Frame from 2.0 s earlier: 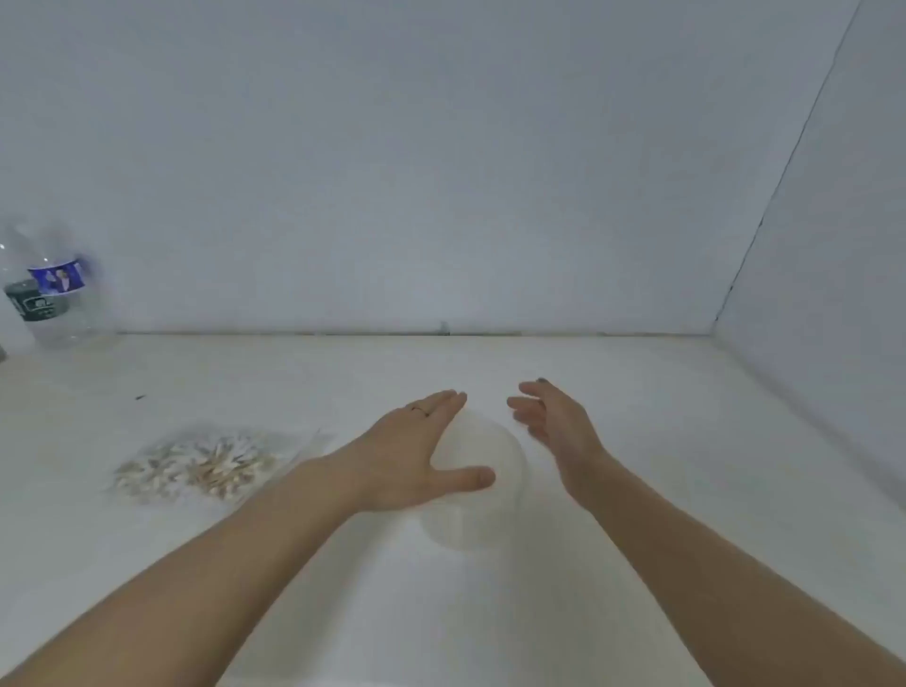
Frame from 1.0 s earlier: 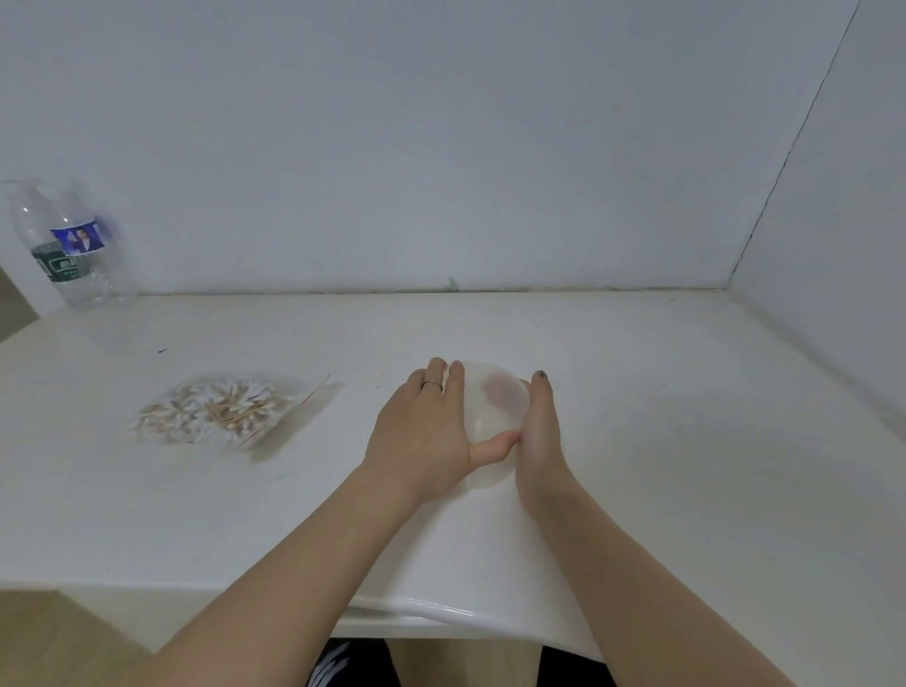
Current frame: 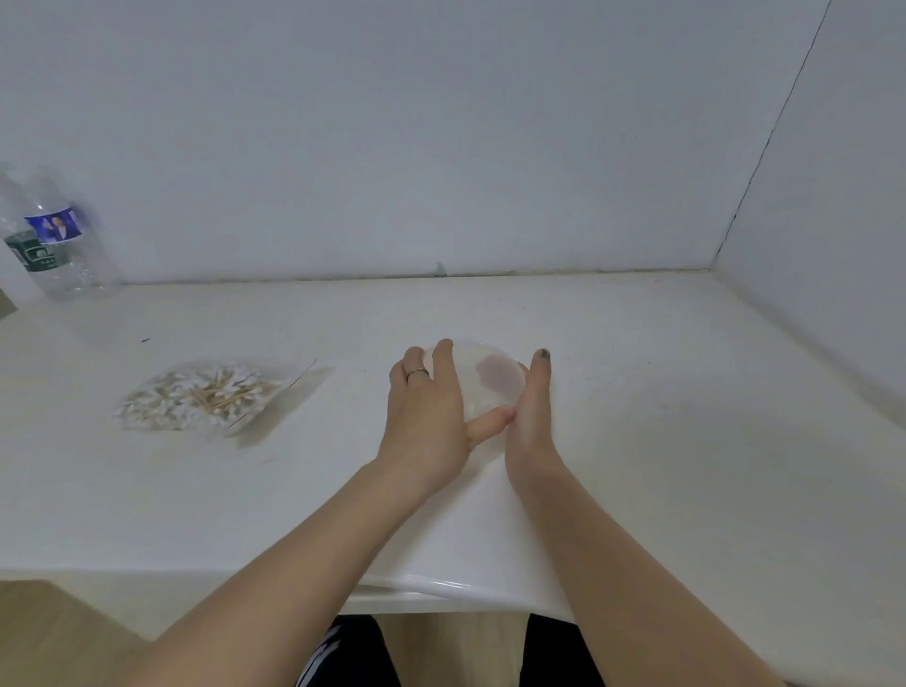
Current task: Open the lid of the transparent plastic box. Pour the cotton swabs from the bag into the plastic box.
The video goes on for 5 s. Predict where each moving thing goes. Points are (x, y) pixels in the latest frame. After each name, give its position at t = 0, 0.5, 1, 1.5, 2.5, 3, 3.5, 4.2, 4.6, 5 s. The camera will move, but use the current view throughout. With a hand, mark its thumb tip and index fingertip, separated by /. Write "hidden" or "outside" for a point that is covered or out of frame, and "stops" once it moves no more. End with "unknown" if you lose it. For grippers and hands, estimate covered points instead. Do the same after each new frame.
round translucent plastic lid: (474, 385) (467, 389) (469, 391) (468, 396) (337, 324) (375, 358) (384, 379) (399, 408) stops
round transparent plastic box: (474, 411) (474, 411) (474, 411) (474, 411) (407, 368) (437, 385) (464, 381) (480, 383) stops
clear zip bag: (212, 398) (212, 398) (212, 398) (212, 398) (212, 398) (212, 398) (212, 398) (187, 398) (272, 383) (286, 403)
bunch of cotton swabs: (201, 398) (201, 398) (201, 398) (201, 398) (201, 398) (201, 398) (201, 398) (157, 402) (211, 409) (273, 416)
left hand: (510, 404)/(445, 334) (480, 427)/(467, 342) (507, 438)/(467, 333) (484, 429)/(467, 358) (328, 269)/(346, 325) (351, 318)/(385, 364) (330, 360)/(346, 363) (271, 395)/(266, 384) (288, 337)/(272, 358) (338, 328)/(327, 348)
right hand: (536, 353)/(486, 361) (527, 355)/(473, 366) (531, 353)/(479, 366) (528, 360)/(475, 368) (422, 332)/(451, 306) (482, 355)/(474, 334) (510, 347)/(500, 322) (385, 334)/(379, 309) (323, 350)/(321, 371) (350, 313)/(333, 349)

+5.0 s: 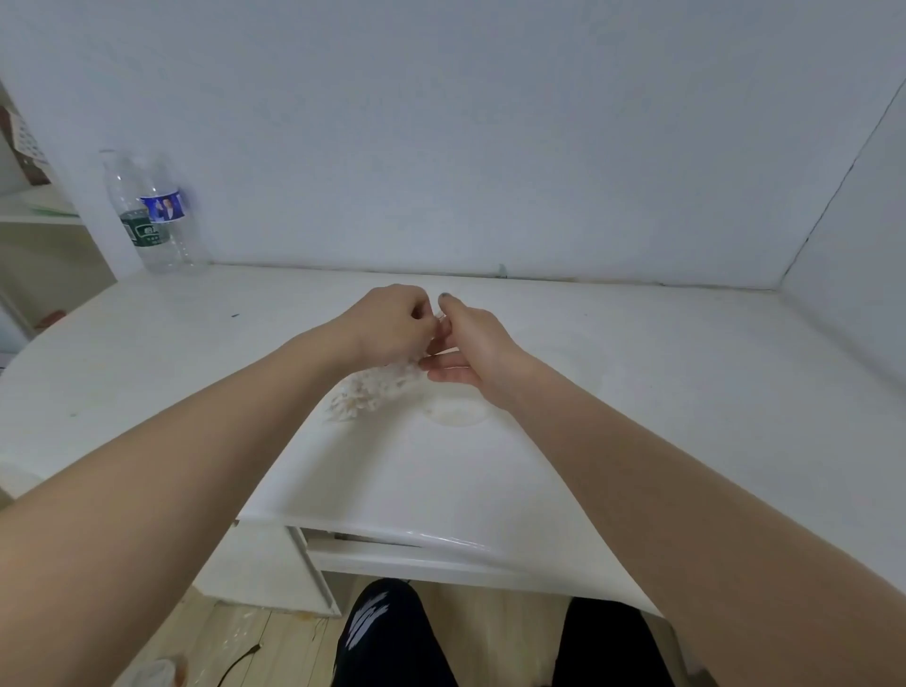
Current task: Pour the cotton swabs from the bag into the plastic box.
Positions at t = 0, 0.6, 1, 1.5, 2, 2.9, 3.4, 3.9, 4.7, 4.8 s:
clear zip bag: (382, 380) (405, 372) (419, 361) (432, 350) (447, 303) (536, 269) (526, 310) (520, 291) (532, 286) (534, 280)
bunch of cotton swabs: (371, 391) (400, 384) (413, 376) (430, 365) (437, 322) (528, 279) (528, 309) (525, 289) (537, 286) (540, 280)
left hand: (433, 317)/(422, 334) (440, 309)/(433, 319) (413, 272)/(407, 288) (418, 255)/(417, 269) (446, 238)/(444, 250) (478, 263)/(409, 304) (496, 271)/(501, 289) (505, 252)/(495, 261) (542, 273)/(521, 260) (541, 269)/(521, 262)
right hand: (445, 304)/(426, 335) (458, 295)/(456, 322) (477, 310)/(483, 325) (472, 320)/(474, 328) (484, 305)/(472, 302) (563, 302)/(546, 270) (562, 328)/(548, 306) (606, 339)/(586, 315) (599, 350)/(586, 322) (599, 351)/(582, 325)

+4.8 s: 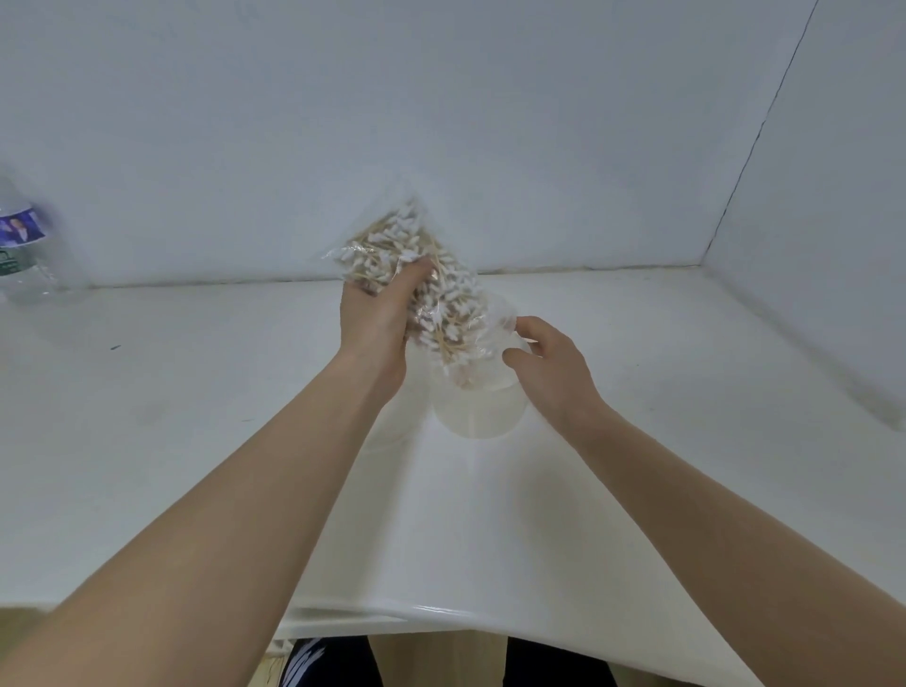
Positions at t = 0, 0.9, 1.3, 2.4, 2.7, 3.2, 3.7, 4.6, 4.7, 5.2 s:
clear zip bag: (423, 283) (418, 287) (411, 264) (430, 261) (415, 274) (421, 267) (419, 270) (408, 239) (411, 245) (425, 265)
bunch of cotton swabs: (423, 285) (428, 296) (423, 276) (446, 282) (438, 302) (444, 297) (443, 300) (436, 279) (440, 282) (456, 318)
left hand: (433, 270)/(416, 263) (419, 253)/(413, 255) (418, 236)/(422, 244) (435, 231)/(445, 239) (421, 244)/(423, 257) (414, 251)/(400, 244) (407, 252)/(405, 245) (392, 229)/(399, 227) (398, 235)/(406, 233) (420, 232)/(421, 239)
right hand: (506, 355)/(490, 326) (511, 354)/(482, 315) (502, 339)/(483, 305) (464, 336)/(471, 301) (480, 350)/(475, 302) (468, 336)/(476, 299) (467, 339)/(474, 327) (496, 349)/(490, 334) (490, 338)/(479, 307) (497, 354)/(469, 303)

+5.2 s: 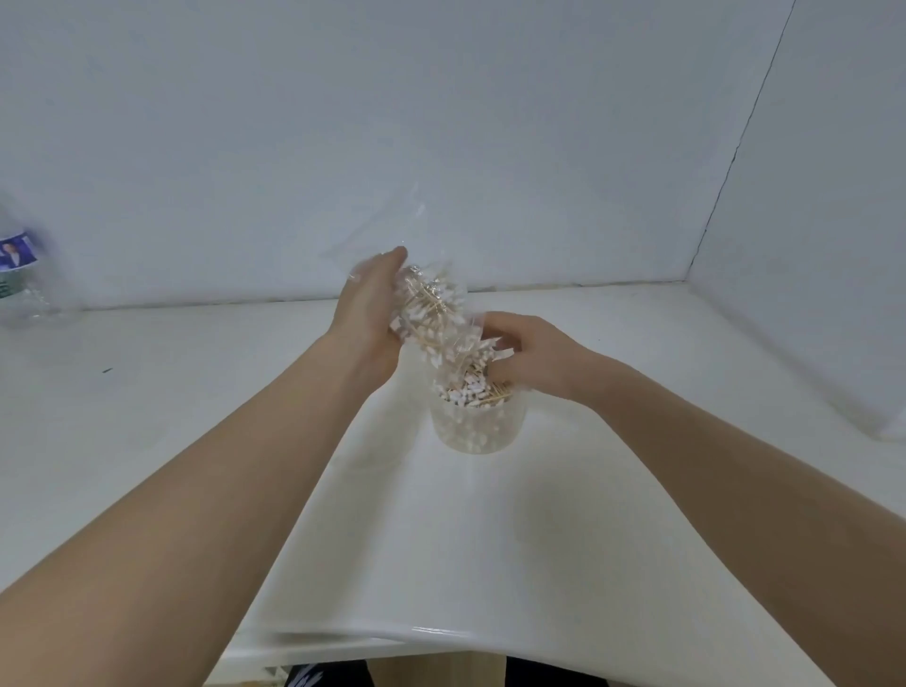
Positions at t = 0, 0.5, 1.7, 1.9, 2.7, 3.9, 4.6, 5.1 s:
bunch of cotton swabs: (449, 339) (454, 349) (462, 345) (463, 349) (464, 348) (467, 352) (465, 357) (465, 362)
left hand: (413, 257)/(413, 263) (429, 269)/(422, 280) (418, 282)/(424, 287) (437, 301)/(413, 282) (419, 282)/(432, 288) (398, 275)/(406, 283) (392, 267)/(410, 282) (368, 262)/(388, 271)
right hand: (489, 373)/(462, 323) (473, 366)/(465, 351) (480, 372)/(470, 306) (486, 371)/(482, 284) (477, 375)/(455, 286) (465, 372)/(459, 291) (458, 380)/(447, 328) (444, 385)/(456, 340)

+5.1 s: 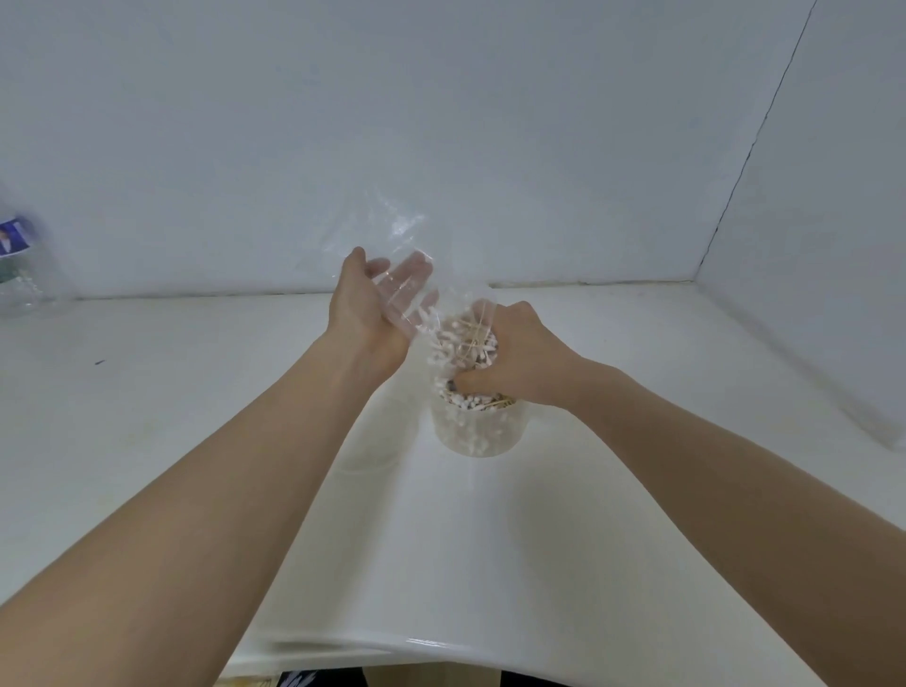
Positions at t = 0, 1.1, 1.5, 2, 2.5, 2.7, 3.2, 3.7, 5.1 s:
clear zip bag: (406, 276) (417, 282) (420, 288) (398, 297) (388, 309) (387, 307) (395, 307) (417, 308) (402, 324)
left hand: (369, 256)/(389, 266) (443, 279)/(415, 268) (488, 332)/(457, 301) (440, 330)/(426, 311) (435, 298)/(436, 316) (440, 314)/(432, 316) (448, 311)/(426, 313) (414, 291)/(448, 307) (376, 315)/(408, 311)
right hand: (446, 386)/(460, 340) (453, 370)/(458, 325) (439, 369)/(458, 334) (447, 369)/(474, 301) (454, 359)/(457, 324) (451, 357)/(447, 324) (455, 364)/(458, 327) (451, 369)/(446, 312) (446, 367)/(445, 323)

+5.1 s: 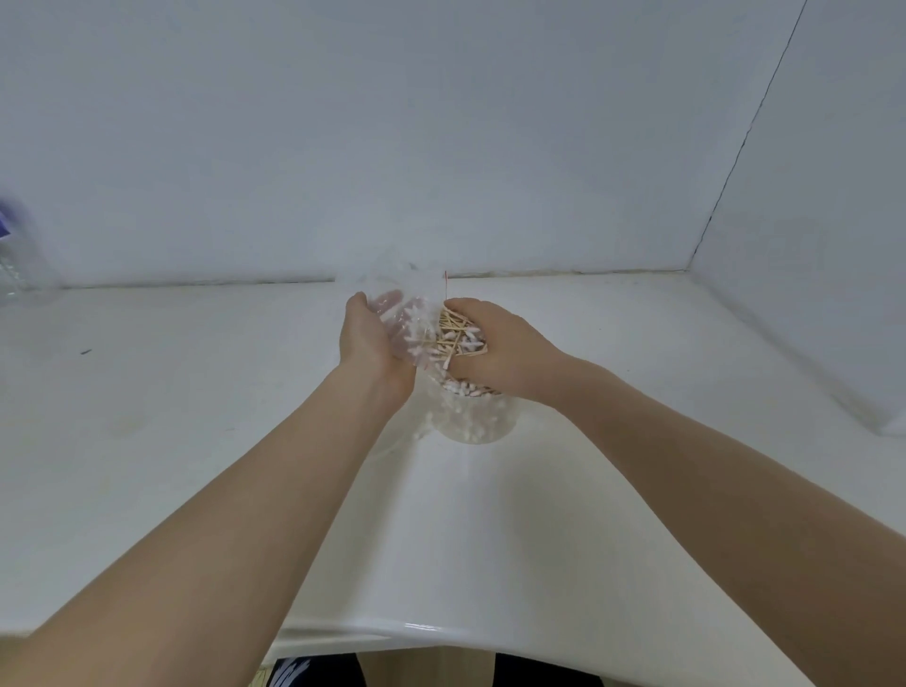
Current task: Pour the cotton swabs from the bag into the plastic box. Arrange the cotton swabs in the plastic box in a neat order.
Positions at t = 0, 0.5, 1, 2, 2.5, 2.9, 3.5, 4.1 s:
clear zip bag: (398, 309) (384, 306) (383, 309) (350, 366) (309, 371) stops
bunch of cotton swabs: (456, 351) (454, 352) (448, 354) (449, 355) (457, 355) (470, 362) (475, 354) (471, 352)
left hand: (370, 303)/(403, 298) (344, 304)/(385, 299) (350, 309)/(392, 300) (328, 330)/(351, 353) (317, 305)/(274, 308) (449, 295)/(435, 298) (490, 314)/(451, 300) (481, 307)/(435, 298)
right hand: (441, 355)/(440, 310) (440, 384)/(431, 298) (423, 356)/(421, 298) (429, 348)/(436, 293) (434, 356)/(447, 298) (475, 348)/(467, 294) (495, 300)/(485, 305) (498, 284)/(468, 303)

